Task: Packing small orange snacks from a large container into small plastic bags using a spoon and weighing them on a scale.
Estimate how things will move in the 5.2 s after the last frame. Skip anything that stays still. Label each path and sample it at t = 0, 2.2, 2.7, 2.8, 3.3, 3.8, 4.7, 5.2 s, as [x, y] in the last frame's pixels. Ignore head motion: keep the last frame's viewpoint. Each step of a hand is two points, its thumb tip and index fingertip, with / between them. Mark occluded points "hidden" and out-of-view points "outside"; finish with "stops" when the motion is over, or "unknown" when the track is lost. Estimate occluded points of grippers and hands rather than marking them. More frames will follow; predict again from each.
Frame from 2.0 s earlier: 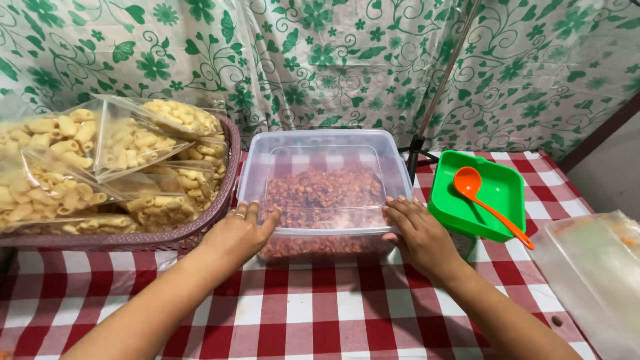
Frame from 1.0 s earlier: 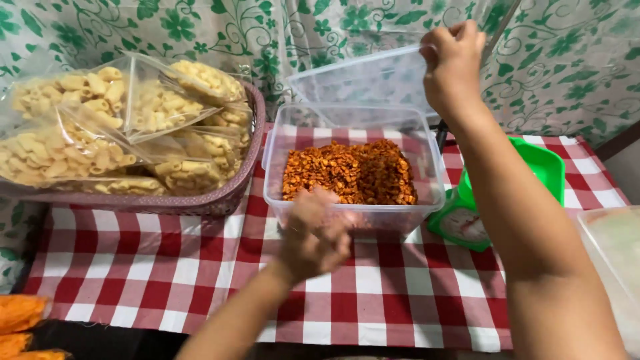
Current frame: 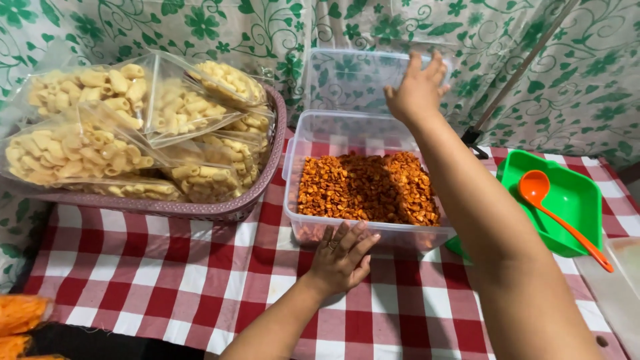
stack of small clear plastic bags: hidden outside outside outside outside [347, 261] [358, 273] [360, 271]
left hand: [370, 255]/[377, 234] outside outside outside outside [331, 261]/[314, 236] [359, 296]/[344, 236] [363, 300]/[349, 238]

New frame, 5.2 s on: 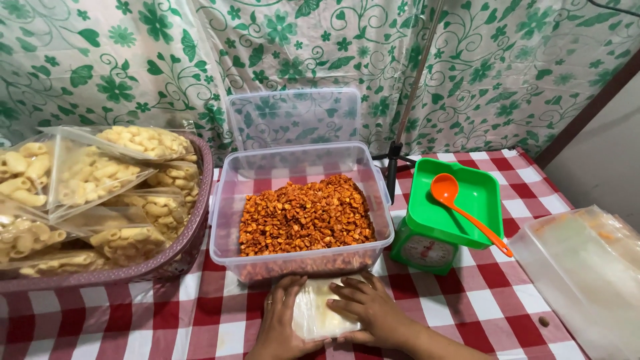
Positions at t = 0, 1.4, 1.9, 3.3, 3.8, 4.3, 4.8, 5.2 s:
single small clear plastic bag: hidden [219, 348] [243, 312] [243, 301] [243, 299] [285, 309] [309, 331] [311, 319]
left hand: [328, 343]/[303, 278] outside/[192, 297] [237, 290]/[250, 294] [235, 309]/[241, 282] [235, 291]/[244, 279] [300, 330]/[292, 270] [338, 359]/[303, 282] [317, 338]/[318, 286]
right hand: [339, 341]/[327, 302] [344, 244]/[348, 205] outside outside outside [368, 244]/[353, 213] [332, 354]/[315, 353] [333, 340]/[312, 338]

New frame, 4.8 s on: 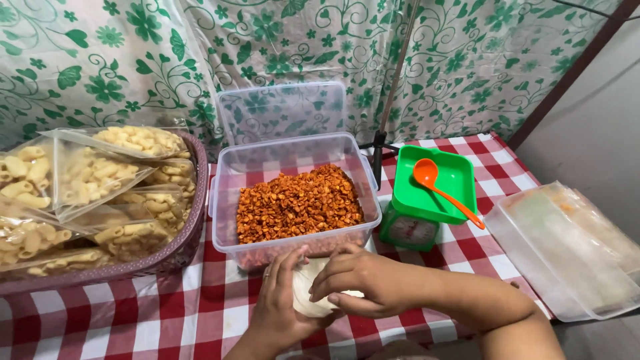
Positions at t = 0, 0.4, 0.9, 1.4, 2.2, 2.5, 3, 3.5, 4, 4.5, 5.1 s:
single small clear plastic bag: [313, 285] [313, 278] [314, 278] [311, 278] [314, 280] [315, 276] [318, 274] [318, 275] [320, 274] [319, 274] [314, 271]
left hand: [338, 311]/[304, 247] [319, 297]/[318, 250] [333, 290]/[321, 251] [325, 292]/[313, 255] [317, 291]/[300, 261] [316, 286]/[304, 263] [317, 283]/[303, 262] [314, 288]/[294, 267] [313, 291]/[292, 269] [309, 290]/[293, 272] [301, 310]/[251, 279]
right hand: [335, 298]/[320, 299] [334, 291]/[315, 293] [326, 302]/[314, 287] [329, 300]/[316, 276] [354, 288]/[336, 274] [351, 282]/[339, 272] [347, 291]/[343, 269] [349, 295]/[339, 266] [354, 294]/[342, 263] [354, 292]/[342, 262] [357, 288]/[348, 258]

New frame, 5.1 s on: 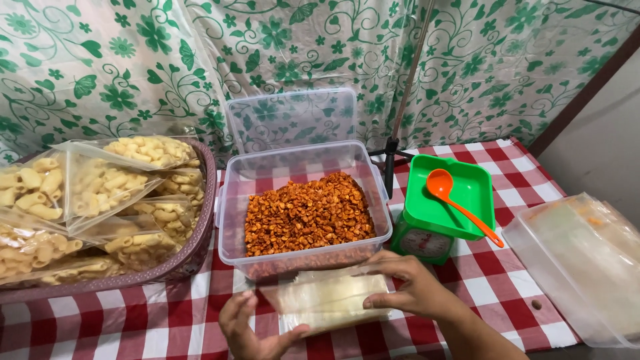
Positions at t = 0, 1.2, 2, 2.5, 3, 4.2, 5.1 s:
left hand: [308, 328]/[257, 296] [274, 306]/[265, 290] [276, 302]/[268, 294] [277, 299]/[269, 287] [273, 295]/[269, 292] [278, 301]/[275, 299] [274, 294]/[272, 298]
right hand: [367, 309]/[357, 277] [359, 305]/[354, 271] [357, 310]/[349, 274] [355, 307]/[347, 272] [353, 308]/[344, 274] [360, 303]/[355, 273] [349, 305]/[345, 272]

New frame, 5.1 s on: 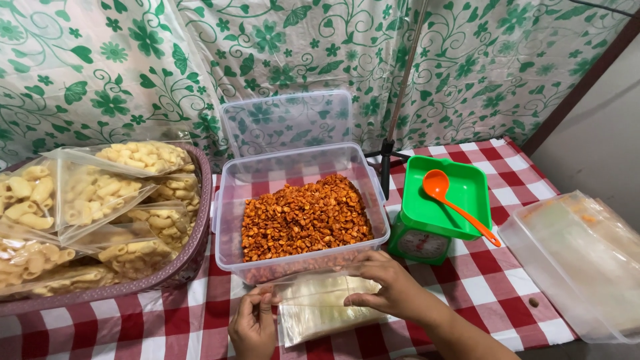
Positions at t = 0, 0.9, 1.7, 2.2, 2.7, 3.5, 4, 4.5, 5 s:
left hand: [270, 297]/[268, 301] [266, 295]/[264, 296] [279, 304]/[273, 294] [279, 303]/[274, 306] [280, 309]/[272, 303] [270, 296]/[268, 293] [264, 296]/[266, 292] [285, 308]/[282, 299] [284, 305]/[279, 304]
right hand: [347, 307]/[341, 274] [343, 308]/[336, 279] [349, 302]/[347, 272] [345, 305]/[347, 279] [349, 306]/[349, 278] [345, 310]/[342, 280] [346, 307]/[344, 279] [352, 302]/[356, 278] [351, 305]/[351, 274]

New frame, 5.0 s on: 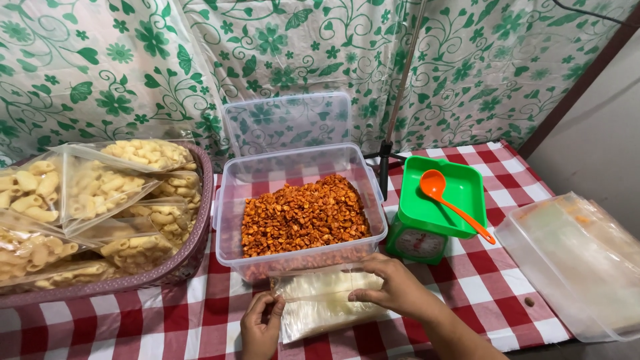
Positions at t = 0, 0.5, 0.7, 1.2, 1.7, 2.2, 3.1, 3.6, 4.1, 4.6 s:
single small clear plastic bag: [319, 283] [316, 288] [316, 288] [315, 288] [314, 289] [314, 289] [310, 297] [305, 295] [297, 290] [295, 286]
left hand: [284, 305]/[279, 303] [274, 302]/[272, 291] [272, 301]/[271, 293] [273, 298]/[271, 293] [270, 299]/[269, 297] [268, 300]/[267, 296] [343, 300]/[320, 265] [324, 301]/[300, 265] [313, 297]/[286, 259] [310, 295]/[286, 257]
right hand: [350, 302]/[350, 272] [350, 304]/[346, 277] [349, 305]/[345, 278] [347, 305]/[342, 278] [347, 306]/[343, 279] [345, 307]/[340, 280] [337, 304]/[328, 288] [436, 244]/[449, 216] [485, 224]/[517, 203] [490, 227]/[504, 220]

